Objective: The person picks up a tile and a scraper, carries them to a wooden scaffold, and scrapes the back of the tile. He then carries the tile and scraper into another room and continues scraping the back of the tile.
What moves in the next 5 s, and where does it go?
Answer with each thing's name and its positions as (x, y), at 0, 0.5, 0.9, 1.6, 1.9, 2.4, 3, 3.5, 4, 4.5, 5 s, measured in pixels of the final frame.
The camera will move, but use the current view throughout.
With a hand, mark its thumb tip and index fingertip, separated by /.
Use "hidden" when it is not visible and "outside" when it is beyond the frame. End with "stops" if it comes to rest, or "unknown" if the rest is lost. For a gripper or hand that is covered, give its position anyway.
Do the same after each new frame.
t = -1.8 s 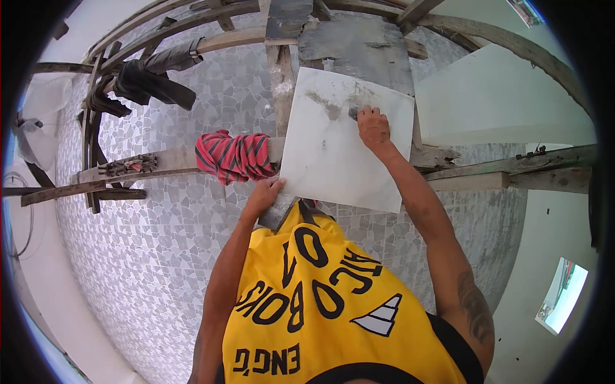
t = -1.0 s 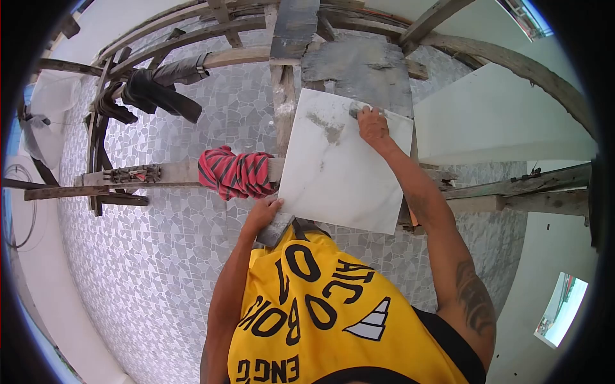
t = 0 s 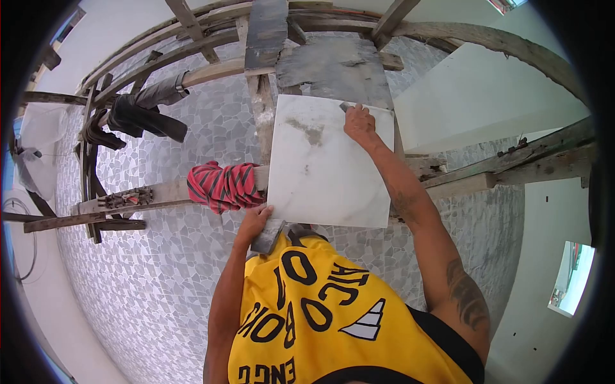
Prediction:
wide metal scraper: (352, 109) (378, 111) (311, 183) (309, 159) (312, 157) (308, 128) (291, 110) (299, 99) (311, 125) (347, 102) (346, 135)
right hand: (350, 119)/(353, 114) (375, 118)/(379, 115) (316, 185)/(311, 176) (314, 164)/(312, 158) (318, 159)/(316, 155) (312, 134)/(311, 131) (291, 121)/(292, 118) (294, 104)/(297, 102) (310, 130)/(310, 124) (341, 111)/(342, 107) (347, 142)/(349, 135)

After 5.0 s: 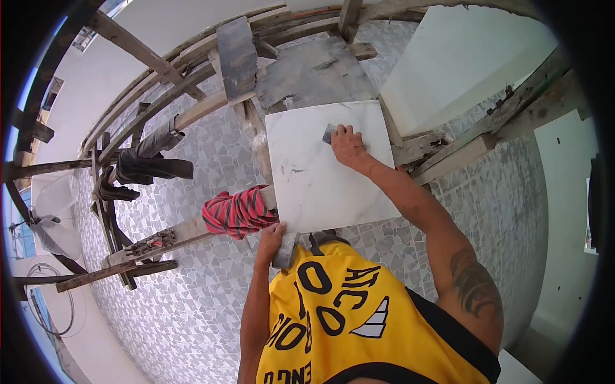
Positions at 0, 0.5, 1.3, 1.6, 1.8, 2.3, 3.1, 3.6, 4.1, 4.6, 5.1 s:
wide metal scraper: (337, 136) (384, 82) (388, 103) (376, 109) (396, 83) (356, 152) (342, 120) (341, 102) (306, 105) (280, 173) (273, 170)
gray mortar-crusted scraper: (285, 251) (263, 262) (259, 284) (260, 281) (261, 283) (263, 284) (261, 292) (259, 298) (258, 294) (263, 303) (260, 296)
left hand: (284, 223)/(286, 229) (260, 236)/(267, 239) (251, 266)/(259, 266) (252, 263)/(261, 263) (253, 264)/(262, 264) (255, 266)/(265, 266) (251, 276)/(260, 275) (248, 283)/(256, 281) (246, 278)/(254, 275) (249, 291)/(257, 288) (244, 283)/(251, 277)
right hand: (340, 144)/(340, 136) (390, 76)/(392, 78) (394, 113)/(397, 117) (390, 114)/(394, 116) (413, 96)/(414, 98) (361, 162)/(362, 156) (357, 135)/(356, 126) (353, 114)/(351, 106) (318, 116)/(317, 110) (296, 176)/(290, 169) (287, 173)/(283, 167)

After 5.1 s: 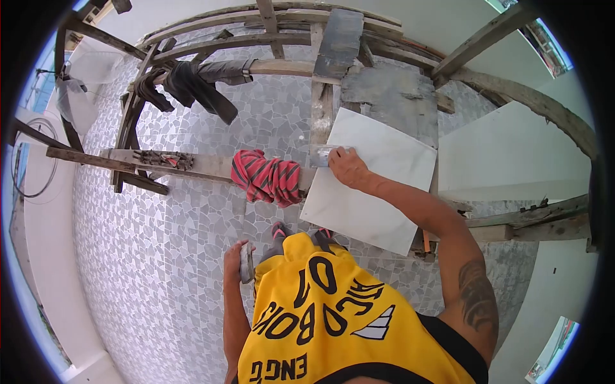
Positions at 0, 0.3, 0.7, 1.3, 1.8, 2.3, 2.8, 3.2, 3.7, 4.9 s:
white marble-look tile: (370, 180) (370, 180) (370, 180) (370, 180) (370, 180) (370, 180) (383, 184) (385, 176) (386, 182) (377, 340)
wide metal scraper: (326, 156) (341, 136) (357, 147) (345, 216) (392, 209) (406, 271) (400, 261) (418, 248) (422, 280) outside
gray mortar-crusted scraper: (247, 262) (265, 249) (292, 234) (293, 225) (289, 223) (288, 229) (296, 247) (294, 225) (287, 221) (395, 363)
left hand: (239, 242)/(248, 240) (263, 224)/(270, 224) (302, 207)/(299, 208) (315, 207)/(311, 216) (317, 213)/(312, 223) (318, 220)/(313, 231) (337, 239)/(326, 246) (335, 217)/(335, 235) (320, 208)/(318, 213) (397, 369)/(388, 367)
right hand: (336, 166)/(335, 159) (352, 148)/(351, 140) (363, 163)/(364, 155) (344, 231)/(350, 222) (385, 227)/(393, 222) (389, 285)/(397, 282) (403, 268)/(400, 261) (417, 253)/(413, 246) (419, 285)/(412, 277) outside

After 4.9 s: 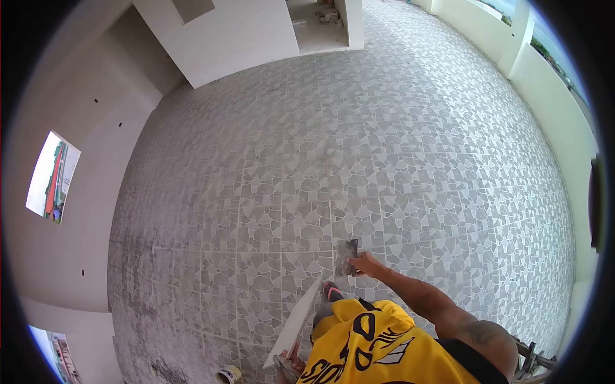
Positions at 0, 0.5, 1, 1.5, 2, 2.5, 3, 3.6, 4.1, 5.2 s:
white marble-look tile: (294, 323) (273, 256) (258, 172) (262, 112) (275, 67) (293, 43) (305, 25) (309, 5) (302, 5) (296, 1)
wide metal scraper: (347, 257) (414, 275) (339, 105) (342, 96) (338, 64) (333, 28) (330, 12) outside outside (308, 0)
gray mortar-crusted scraper: (286, 369) (252, 271) (235, 166) (244, 92) (265, 49) (284, 29) (299, 14) outside outside outside
left hand: (275, 352)/(287, 348) (249, 258)/(261, 255) (233, 158)/(243, 154) (244, 87)/(252, 90) (267, 46)/(272, 50) (284, 27)/(288, 29) (299, 12)/(302, 16) outside outside outside
right hand: (348, 259)/(351, 264) (412, 272)/(412, 274) (340, 105)/(346, 110) (341, 96)/(342, 99) (337, 63)/(337, 66) (333, 28)/(333, 30) (333, 32)/(332, 33) outside/(328, 1) outside outside/(310, 1)

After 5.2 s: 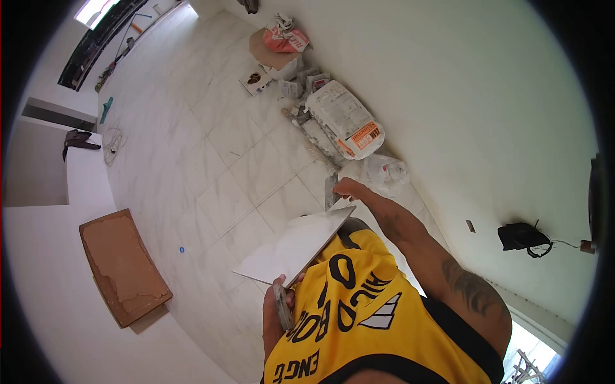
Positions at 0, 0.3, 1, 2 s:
white marble-look tile: (293, 247) (258, 198) (212, 130) (222, 86)
wide metal scraper: (332, 191) (317, 172) (264, 117) (256, 84)
gray mortar-crusted scraper: (283, 306) (226, 245) (166, 156) (196, 99)
left hand: (282, 275)/(300, 277) (233, 210)/(244, 217) (181, 134)/(188, 142) (202, 87)/(203, 92)
right hand: (332, 188)/(338, 192) (318, 171)/(320, 177) (264, 117)/(273, 126) (255, 84)/(259, 90)

